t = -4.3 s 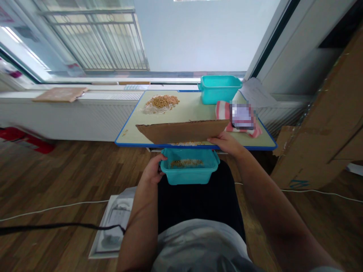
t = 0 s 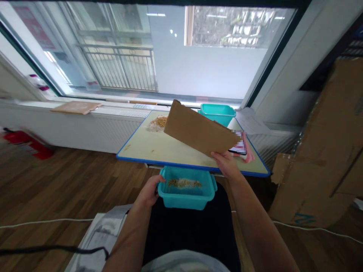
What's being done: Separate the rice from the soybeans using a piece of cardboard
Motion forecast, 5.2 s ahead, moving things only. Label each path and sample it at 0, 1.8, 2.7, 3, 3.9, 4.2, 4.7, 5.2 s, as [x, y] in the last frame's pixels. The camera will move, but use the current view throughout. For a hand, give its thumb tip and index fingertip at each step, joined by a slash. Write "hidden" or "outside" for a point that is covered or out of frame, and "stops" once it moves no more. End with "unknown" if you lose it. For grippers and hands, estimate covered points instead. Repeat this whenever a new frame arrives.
brown cardboard strip: [199, 131] [194, 149] [188, 133] [185, 136] [150, 115] [151, 115] [151, 118] [150, 118]
teal plastic tub: [187, 187] hidden [170, 185] [171, 180] [168, 175] [169, 175] [173, 176] [174, 176]
right hand: [211, 153]/[209, 147] [215, 158]/[213, 155] [202, 138]/[203, 134] [201, 136]/[201, 129] [164, 122]/[166, 120] [164, 124]/[165, 122] [162, 126]/[164, 122] [161, 127]/[162, 123]

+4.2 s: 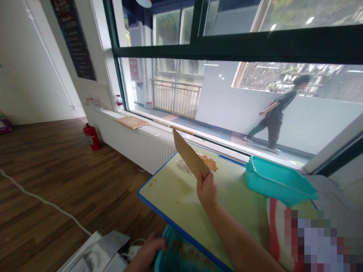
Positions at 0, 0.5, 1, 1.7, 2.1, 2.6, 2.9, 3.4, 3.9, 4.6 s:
brown cardboard strip: [189, 156] [188, 159] [187, 159] [187, 161] [188, 160] [190, 161] [187, 160] [187, 159] [188, 157] [180, 161]
teal plastic tub: [187, 255] [192, 260] [193, 262] [197, 268] [197, 268] [195, 271] outside outside [194, 271] [193, 266]
left hand: [166, 247]/[166, 240] [165, 248]/[168, 238] [166, 247]/[171, 237] [168, 250]/[171, 239] [166, 251]/[169, 241] [164, 255]/[168, 243] stops
right hand: [200, 173]/[202, 168] [198, 173]/[200, 167] [196, 174]/[198, 168] [197, 175]/[199, 169] [197, 176]/[199, 172] [201, 177]/[201, 175] [201, 177]/[201, 177] [201, 175]/[201, 175] [196, 175]/[198, 171] [193, 178]/[195, 171]

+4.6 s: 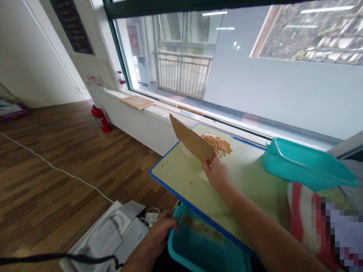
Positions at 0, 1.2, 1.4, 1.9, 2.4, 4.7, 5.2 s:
brown cardboard strip: [192, 142] [191, 145] [191, 147] [189, 150] [187, 153] [190, 154] [206, 131]
teal plastic tub: [206, 240] [169, 221] [168, 220] [166, 219] [166, 218] hidden [176, 214]
left hand: [177, 228]/[180, 220] [142, 217]/[149, 210] [141, 216]/[147, 209] stops
right hand: [206, 160]/[208, 153] [209, 160]/[210, 156] [210, 160]/[211, 157] [211, 160]/[210, 155] [213, 160]/[210, 155] [213, 161]/[211, 155] [226, 150]/[227, 142]

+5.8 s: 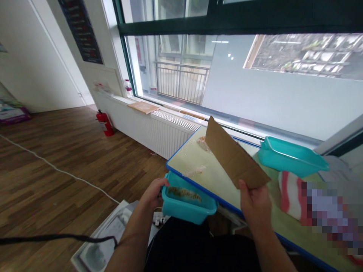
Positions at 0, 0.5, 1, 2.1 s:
brown cardboard strip: [233, 157] [220, 167] [218, 170] [205, 173]
right hand: [241, 181]/[248, 178] [233, 190]/[235, 185] [227, 193]/[230, 190] [208, 200]/[209, 201]

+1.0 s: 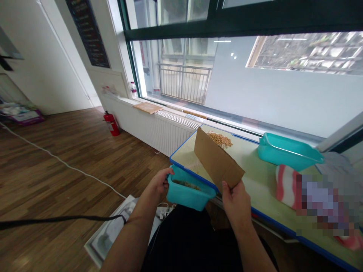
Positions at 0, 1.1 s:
brown cardboard strip: [217, 162] [205, 164]
right hand: [224, 181]/[227, 180] [207, 186]/[208, 188]

